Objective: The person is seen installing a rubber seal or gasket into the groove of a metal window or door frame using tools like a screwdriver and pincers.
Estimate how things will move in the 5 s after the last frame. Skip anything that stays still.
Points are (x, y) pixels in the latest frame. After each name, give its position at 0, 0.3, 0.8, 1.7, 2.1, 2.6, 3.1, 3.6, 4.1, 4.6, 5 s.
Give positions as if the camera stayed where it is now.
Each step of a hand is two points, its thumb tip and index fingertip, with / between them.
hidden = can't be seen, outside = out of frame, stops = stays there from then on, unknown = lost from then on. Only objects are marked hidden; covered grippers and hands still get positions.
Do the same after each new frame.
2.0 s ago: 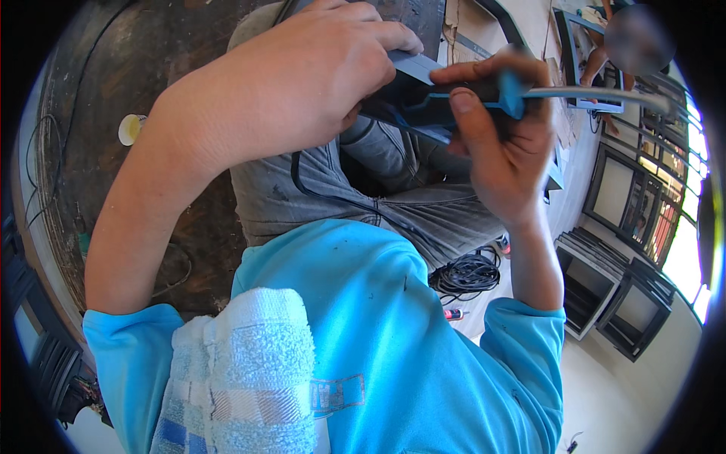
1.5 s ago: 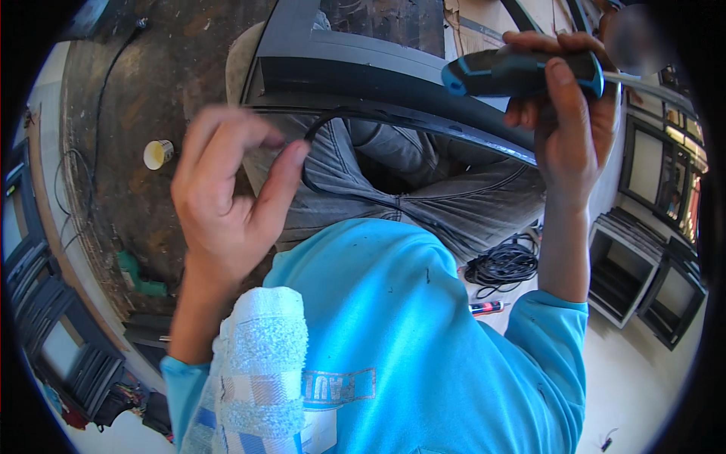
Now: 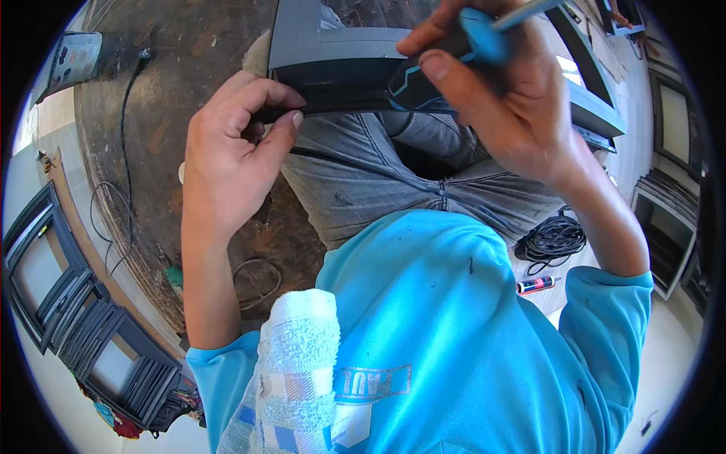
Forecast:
black and blue screwdriver: (479, 37) (465, 17) (434, 11) (429, 17) (402, 14) (433, 10) (422, 13) (370, 23) (442, 28) (487, 30) (518, 21)
dark gray metal window frame: (380, 62) (376, 61) (362, 62) (352, 63) (331, 58) (331, 53) (321, 52) (317, 54) (366, 54) (401, 51) (425, 53)
black rubber seal strip: (304, 111) (304, 109) (305, 109) (308, 106) (311, 105) (314, 101) (318, 100) (319, 99) (313, 103) (311, 99) (298, 113)
left hand: (289, 116)/(291, 102) (288, 117)/(287, 105) (290, 114)/(291, 102) (294, 114)/(292, 103) (297, 114)/(297, 102) (301, 109)/(301, 100) (304, 108)/(303, 99) (306, 107)/(304, 96) (299, 113)/(301, 103) (296, 107)/(293, 100) (288, 131)/(268, 120)
right hand: (447, 57)/(446, 0) (434, 47)/(430, 1) (409, 41)/outside (405, 50)/(385, 3) (368, 52)/outside (375, 24)/outside unknown

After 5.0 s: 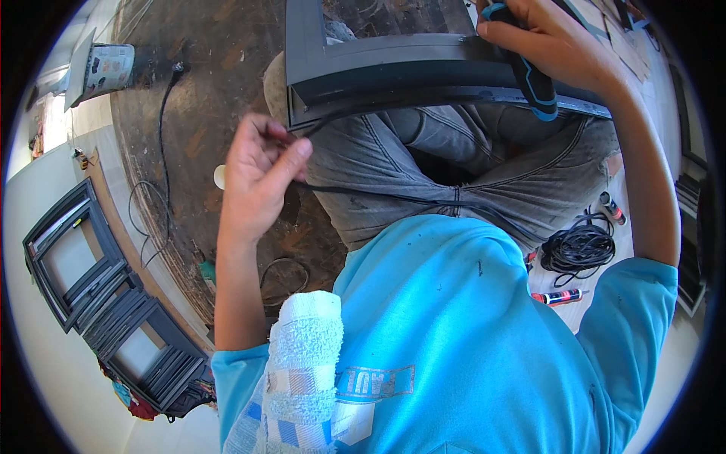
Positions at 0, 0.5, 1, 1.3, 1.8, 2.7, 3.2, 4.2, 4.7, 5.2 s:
black and blue screwdriver: (501, 23) (515, 51) (572, 87) (585, 104) (532, 101) (557, 124) (579, 105) (571, 90) (416, 55) (532, 159)
dark gray metal window frame: (425, 66) (423, 69) (465, 100) (469, 106) (432, 103) (436, 104) (426, 98) (428, 87) (339, 57) (436, 63)
black rubber seal strip: (312, 128) (294, 154) (390, 174) (395, 172) (400, 169) (413, 167) (412, 160) (395, 152) (280, 121) (289, 120)
left hand: (302, 145)/(286, 134) (261, 165)/(288, 173) (381, 175)/(379, 170) (384, 176)/(378, 170) (384, 174)/(387, 161) (402, 178)/(396, 174) (406, 152)/(389, 147) (407, 134)/(405, 129) (280, 103)/(288, 99) (277, 127)/(272, 111)
right hand: (490, 29)/(491, 26) (515, 86)/(514, 58) (570, 97)/(557, 54) (597, 99)/(591, 41) (498, 126)/(499, 71) (526, 130)/(524, 94) (555, 106)/(572, 59) (558, 95)/(560, 46) (445, 26)/outside (516, 189)/(504, 169)

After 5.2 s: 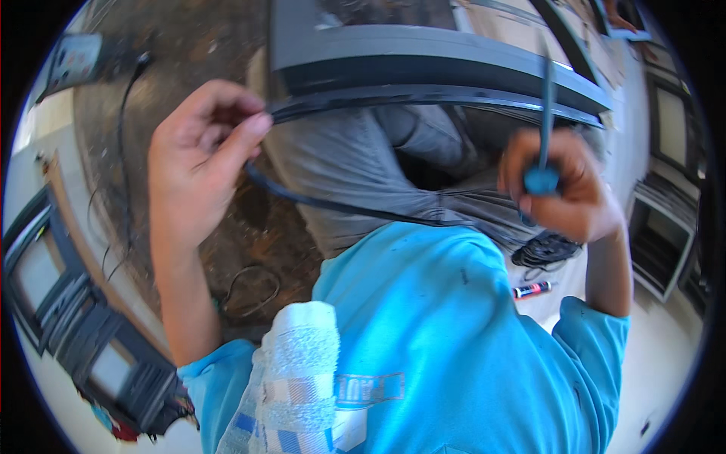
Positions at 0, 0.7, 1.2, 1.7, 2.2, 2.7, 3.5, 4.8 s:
black and blue screwdriver: (542, 176) (506, 231) (603, 266) (689, 244) hidden hidden (550, 207) (612, 80)
dark gray metal window frame: (431, 62) (499, 48) (499, 48) (499, 48) (499, 48) (499, 48) (499, 48) (410, 57)
black rubber seal strip: (278, 115) (328, 185) (528, 215) (613, 107) hidden outside outside (263, 106)
left hand: (263, 122)/(258, 103) (194, 94)/(207, 76) (193, 69)/(212, 48) (198, 81)/(209, 62) (184, 65)/(193, 57) (201, 86)/(209, 85) (215, 87)/(194, 69) (253, 117)/(244, 101)
right hand: (524, 204)/(513, 184) (498, 230)/(510, 209) (601, 254)/(598, 249) (694, 235)/(686, 217) unknown

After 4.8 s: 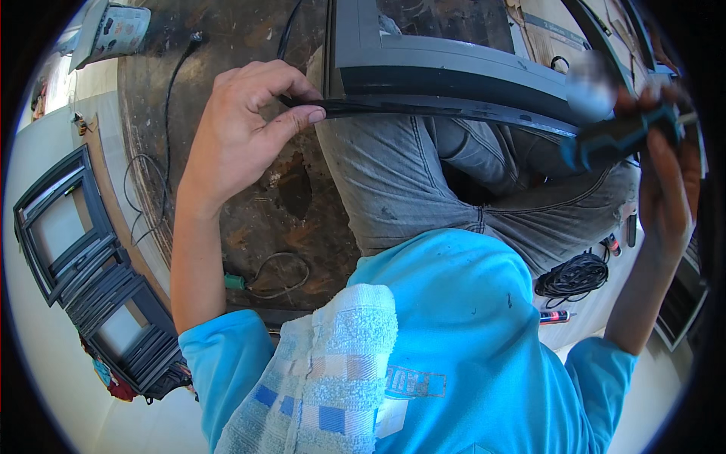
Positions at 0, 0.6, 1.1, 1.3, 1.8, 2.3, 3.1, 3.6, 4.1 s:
black and blue screwdriver: (652, 125) (446, 30) (439, 5) (426, 24) (503, 17) outside (444, 9) (458, 13) (465, 32)
dark gray metal window frame: (465, 74) (394, 49) (392, 41) (399, 38) (414, 32) (402, 39) (405, 35) (403, 28) (407, 29)
black rubber seal strip: (323, 107) (339, 110) (336, 109) (341, 105) (358, 98) (346, 106) (354, 104) (355, 100) (355, 94)
left hand: (312, 116)/(305, 100) (326, 120)/(320, 104) (311, 115)/(322, 93) (316, 110)/(333, 90) (326, 112)/(342, 97) (324, 109)/(338, 92) (333, 106)/(343, 98) (333, 106)/(345, 95) (345, 100)/(349, 91)
right hand: (658, 147)/(650, 92) (420, 54)/outside outside (409, 46)/outside (426, 32)/outside (476, 15)/outside (452, 73)/(424, 13) (434, 26)/outside (431, 51)/(425, 7)

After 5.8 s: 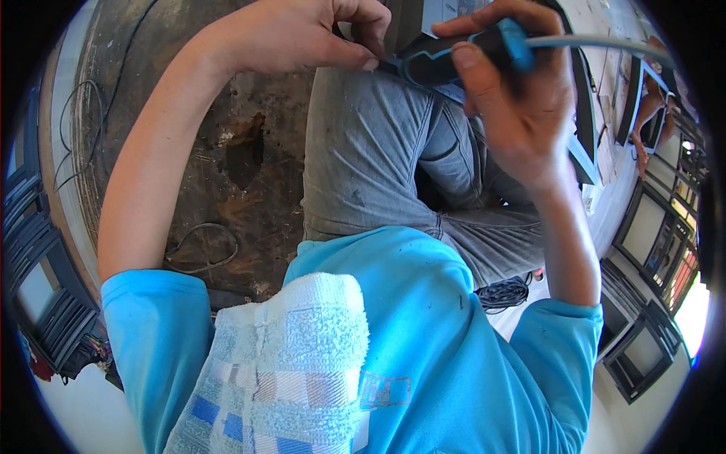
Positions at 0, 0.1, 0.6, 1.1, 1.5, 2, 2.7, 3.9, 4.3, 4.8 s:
black and blue screwdriver: (510, 45) (555, 43) (520, 50) (509, 56) (568, 39) (540, 42) (608, 76) (556, 47) (580, 70) (579, 60)
dark gray metal window frame: (422, 20) (405, 21) (419, 22) (423, 18) (415, 10) (418, 13) (460, 76) (408, 13) (425, 16) (445, 68)
left hand: (375, 68)/(369, 62) (365, 68)/(358, 60) (370, 66)/(364, 59) (374, 63)/(374, 56) (359, 66)/(361, 59) (366, 67)/(365, 58) (359, 65)/(375, 60) (344, 61)/(349, 56) (351, 65)/(373, 56) (370, 84)/(381, 63)
right hand: (477, 54)/(495, 12) (524, 35)/outside (491, 56)/(507, 12) (465, 60)/(488, 25) (536, 19)/outside (511, 35)/outside (561, 49)/(592, 5) (477, 32)/outside (541, 45)/(581, 23) (540, 44)/(571, 24)

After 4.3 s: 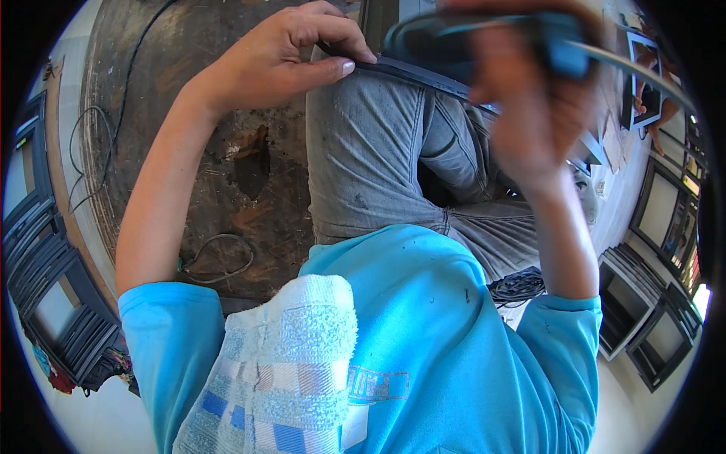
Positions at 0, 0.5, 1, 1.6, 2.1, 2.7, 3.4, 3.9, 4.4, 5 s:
black and blue screwdriver: (556, 43) (554, 33) (539, 6) (572, 28) (663, 184) (522, 219) hidden hidden hidden hidden
dark gray metal window frame: (403, 14) (429, 63) (418, 51) (434, 58) (494, 72) (466, 54) (567, 115) (527, 105) (550, 108) (564, 114)
black rubber seal strip: (365, 66) (359, 71) (358, 64) (355, 65) (357, 56) outside (382, 18) stops
left hand: (338, 71)/(358, 60) (356, 88)/(366, 66) (345, 67)/(351, 54) (333, 66)/(340, 61) (333, 65)/(345, 48) (252, 30)/(255, 23) (497, 121)/(507, 106) (492, 113)/(495, 108) (504, 111)/(514, 110) (553, 144)/(558, 144)
right hand: (511, 24)/outside (510, 22)/outside outside (546, 24)/outside (651, 167)/(665, 137) (514, 221)/(524, 218) (598, 180)/(605, 171) (578, 105)/(565, 99) (593, 109)/(578, 100) (594, 116)/(578, 105)

